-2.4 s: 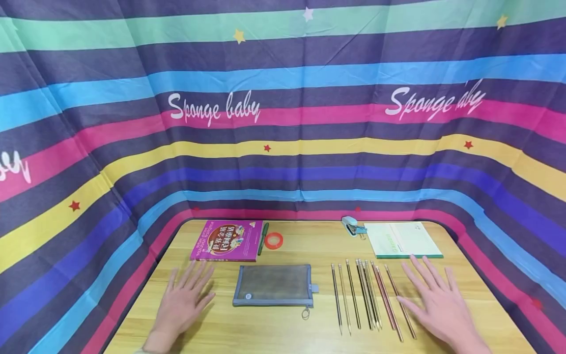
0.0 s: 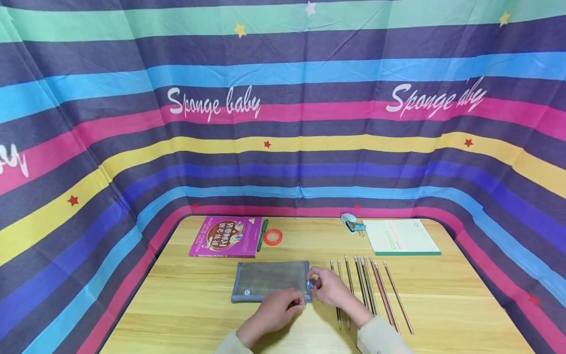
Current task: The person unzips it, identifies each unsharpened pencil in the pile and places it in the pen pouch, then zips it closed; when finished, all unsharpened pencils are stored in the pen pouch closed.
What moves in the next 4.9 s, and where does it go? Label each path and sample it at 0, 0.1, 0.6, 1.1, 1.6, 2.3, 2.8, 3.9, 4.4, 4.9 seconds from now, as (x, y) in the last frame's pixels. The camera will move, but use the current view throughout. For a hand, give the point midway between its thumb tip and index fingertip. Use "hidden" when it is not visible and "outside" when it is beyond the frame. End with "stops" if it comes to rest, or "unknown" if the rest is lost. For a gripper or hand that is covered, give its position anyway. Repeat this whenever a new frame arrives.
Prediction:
gray mesh zippered pen pouch: (272, 281) (271, 282) (271, 281) (271, 279) (269, 278) (273, 278) (273, 278) (286, 277) stops
left hand: (301, 315) (302, 313) (301, 309) (299, 305) (299, 302) (296, 303) (288, 303) (239, 298) (236, 299) (258, 296)
right hand: (310, 292) (308, 293) (307, 292) (309, 301) (306, 300) (308, 301) (309, 302) (327, 297) (324, 298) (321, 298)

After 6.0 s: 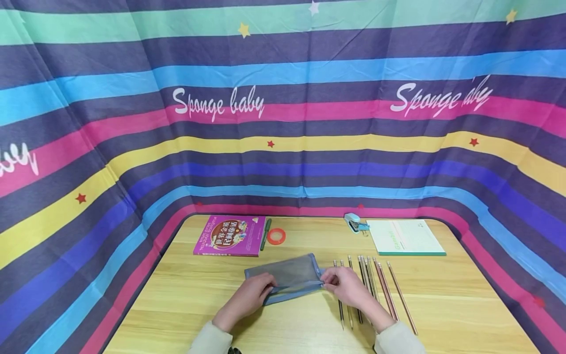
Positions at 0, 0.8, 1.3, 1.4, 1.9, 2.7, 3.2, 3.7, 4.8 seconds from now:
red unsharpened pencil: (402, 298) (402, 298) (402, 298) (402, 298) (400, 297) (399, 297) (398, 294) (375, 285) (308, 273)
left hand: (273, 293) (280, 298) (281, 297) (281, 298) (282, 298) (287, 296) stops
right hand: (323, 290) (385, 267) (405, 281) (404, 283) (398, 287) (398, 288) (398, 285) (376, 273) (311, 261)

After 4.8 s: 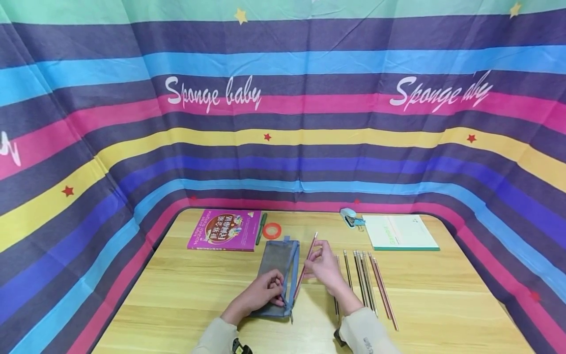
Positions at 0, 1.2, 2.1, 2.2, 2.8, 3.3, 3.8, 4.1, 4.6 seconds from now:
red unsharpened pencil: (304, 269) (294, 266) (293, 269) (293, 269) hidden hidden hidden hidden hidden
left hand: (283, 292) (284, 284) (285, 281) (286, 281) (284, 282) stops
right hand: (307, 257) (295, 261) (293, 262) (293, 262) (292, 264) (295, 265) (341, 261) (377, 265) (385, 277)

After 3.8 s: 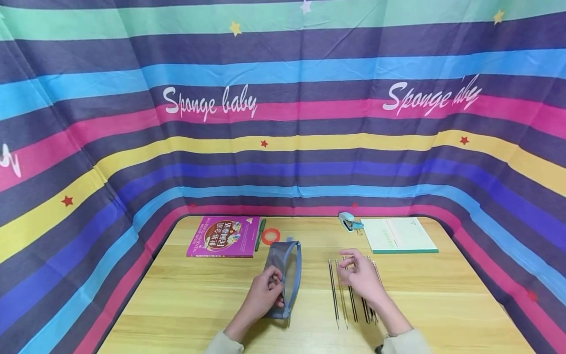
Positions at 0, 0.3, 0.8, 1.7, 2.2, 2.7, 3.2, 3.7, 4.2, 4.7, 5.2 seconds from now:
red unsharpened pencil: (383, 296) (383, 296) (383, 296) (384, 296) (386, 297) (377, 290) (347, 290) (314, 276) (306, 275) (301, 275) (298, 276)
right hand: (339, 265) (375, 267) (383, 279) (379, 284) (384, 285) (378, 275) (350, 270) (319, 264) (311, 264) (303, 268) (300, 268)

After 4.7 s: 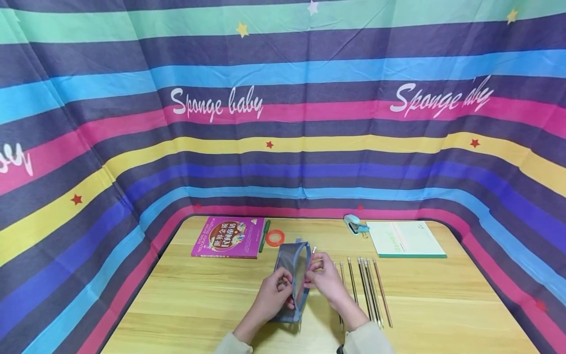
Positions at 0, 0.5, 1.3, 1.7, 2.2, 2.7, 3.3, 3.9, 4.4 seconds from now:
red unsharpened pencil: (383, 293) (383, 293) (383, 293) (383, 293) (383, 293) (375, 288) (373, 287) (378, 290) (373, 286)
right hand: (307, 271) (304, 270) (304, 270) (311, 268) (387, 270) (388, 283) (381, 290) (385, 290) (383, 281)

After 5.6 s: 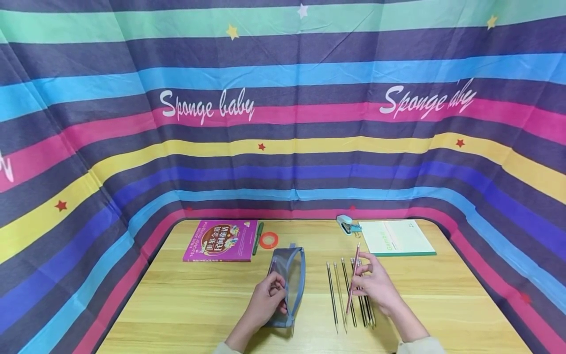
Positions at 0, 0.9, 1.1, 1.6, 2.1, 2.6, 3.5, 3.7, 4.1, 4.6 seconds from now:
red unsharpened pencil: (353, 279) (317, 274) (311, 276) (305, 280) (301, 282) (295, 283) hidden hidden hidden hidden
right hand: (356, 270) (320, 269) (313, 270) (306, 277) (298, 283) (297, 282) (336, 273) (345, 276) (347, 280) (348, 280)

